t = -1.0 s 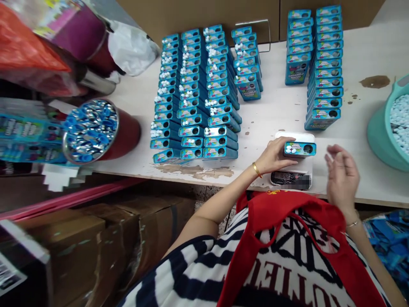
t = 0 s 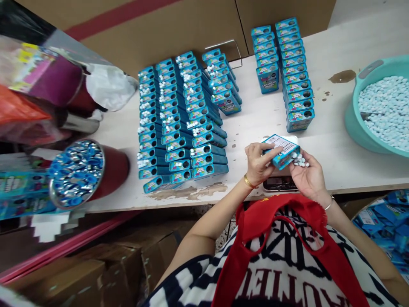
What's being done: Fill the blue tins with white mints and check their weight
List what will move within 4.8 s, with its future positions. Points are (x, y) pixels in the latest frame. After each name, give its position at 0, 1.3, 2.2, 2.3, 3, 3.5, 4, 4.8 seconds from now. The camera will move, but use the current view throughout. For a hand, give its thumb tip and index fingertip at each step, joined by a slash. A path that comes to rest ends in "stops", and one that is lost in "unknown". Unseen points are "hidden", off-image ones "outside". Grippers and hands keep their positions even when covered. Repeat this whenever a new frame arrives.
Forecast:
blue mint tin: (281, 151) (272, 85) stops
handful of white mints: (300, 160) hidden (306, 190) (307, 188) (317, 182) (329, 187) (318, 185) (325, 186)
left hand: (275, 157)/(280, 149) (318, 218)/(320, 216) (302, 187)/(308, 182) (304, 186)/(308, 183) (282, 152)/(284, 153) (255, 152)/(255, 150) (283, 164)/(278, 143) (253, 86)/(253, 73)
right hand: (302, 151)/(301, 146) (320, 205)/(317, 193) (307, 178)/(305, 172) (307, 179)/(306, 172) (321, 174)/(316, 167) (331, 179)/(327, 172) (322, 178)/(316, 171) (327, 178)/(323, 171)

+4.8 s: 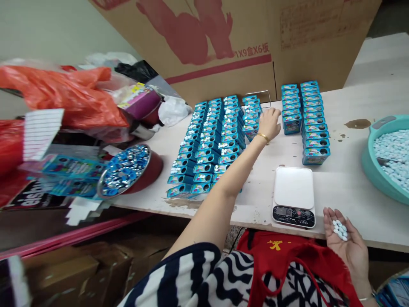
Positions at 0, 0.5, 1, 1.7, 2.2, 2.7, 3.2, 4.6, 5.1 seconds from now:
blue mint tin: (253, 134) (266, 143) (302, 188) (296, 186) (368, 175) outside (404, 151) (318, 188) (294, 183)
handful of white mints: (340, 229) (334, 230) (339, 237) (336, 230) (391, 194) outside outside (333, 198) (340, 211)
left hand: (276, 124)/(278, 115) (268, 146)/(267, 145) (305, 190)/(304, 182) (282, 191)/(280, 180) (351, 177)/(357, 165) outside (383, 153)/(402, 144) (306, 190)/(313, 188) (294, 192)/(288, 178)
right hand: (342, 220)/(338, 211) (338, 220)/(331, 212) (344, 228)/(336, 218) (342, 221)/(334, 212) (405, 186)/(403, 180) outside outside (335, 183)/(335, 179) (349, 202)/(344, 195)

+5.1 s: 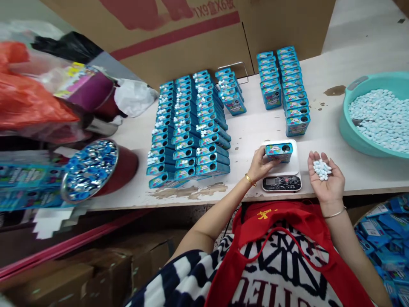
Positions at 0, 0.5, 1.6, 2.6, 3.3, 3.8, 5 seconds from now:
blue mint tin: (279, 152) (278, 153) (278, 153) (381, 102) (279, 151) stops
handful of white mints: (321, 170) (324, 179) (314, 174) (385, 123) (321, 165) (319, 187) (307, 179)
left hand: (279, 160)/(273, 149) (246, 151)/(247, 140) (280, 164)/(273, 135) (373, 110)/(380, 94) (283, 159)/(275, 144) (315, 198)/(318, 194) (291, 150)/(289, 149)
right hand: (329, 161)/(325, 155) (332, 170)/(325, 163) (321, 165)/(314, 158) (401, 114)/(402, 106) (329, 155)/(322, 148) (321, 177)/(313, 172) (311, 169)/(305, 163)

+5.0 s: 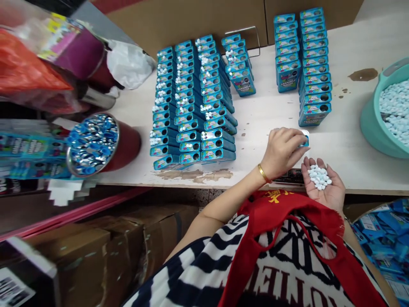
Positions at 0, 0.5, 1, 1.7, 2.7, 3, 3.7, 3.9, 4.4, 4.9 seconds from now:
blue mint tin: (300, 142) (300, 142) (300, 142) (300, 142) (289, 85) stops
blue mint tin: (243, 83) (243, 83) (243, 83) (243, 83) (243, 83) (238, 78) (297, 143) (301, 145) (295, 144) (295, 144)
handful of white mints: (319, 177) (336, 204) (329, 194) (333, 192) (335, 190) (335, 187) (334, 189) (338, 194) (335, 192) (334, 185)
left hand: (309, 147)/(306, 144) (334, 194)/(336, 192) (320, 167)/(322, 163) (280, 134)/(276, 131) (285, 89)/(289, 76) (256, 70)/(255, 59) (300, 144)/(296, 145) (305, 148)/(304, 141) (331, 197)/(332, 194) (330, 192)/(329, 192)
right hand: (325, 167)/(320, 160) (335, 191)/(342, 186) (334, 184)/(330, 177) (340, 183)/(334, 174) (341, 181)/(336, 172) (340, 179)/(335, 170) (340, 179)/(334, 170) (345, 184)/(339, 174) (335, 181)/(329, 172) (333, 178)/(328, 171)

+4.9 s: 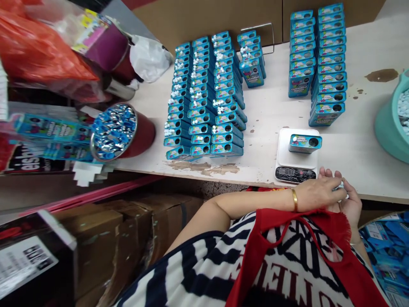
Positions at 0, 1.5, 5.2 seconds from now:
blue mint tin: (305, 143) outside (299, 89)
blue mint tin: (252, 73) (252, 73) (291, 119)
handful of white mints: (342, 188) outside hidden
left hand: (338, 195)/(337, 195) outside (291, 116)/(288, 117)
right hand: (342, 181)/(337, 173) outside (399, 131)/outside

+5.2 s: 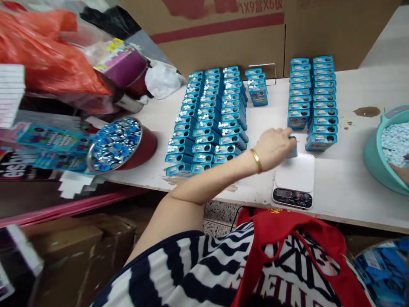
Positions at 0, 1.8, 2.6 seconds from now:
blue mint tin: (289, 147) (297, 169) (288, 159)
left hand: (289, 145)/(287, 145) (280, 190)/(275, 172) (285, 167)/(295, 166)
right hand: (385, 160)/(404, 159) (400, 159)/outside (305, 160)/(303, 155)

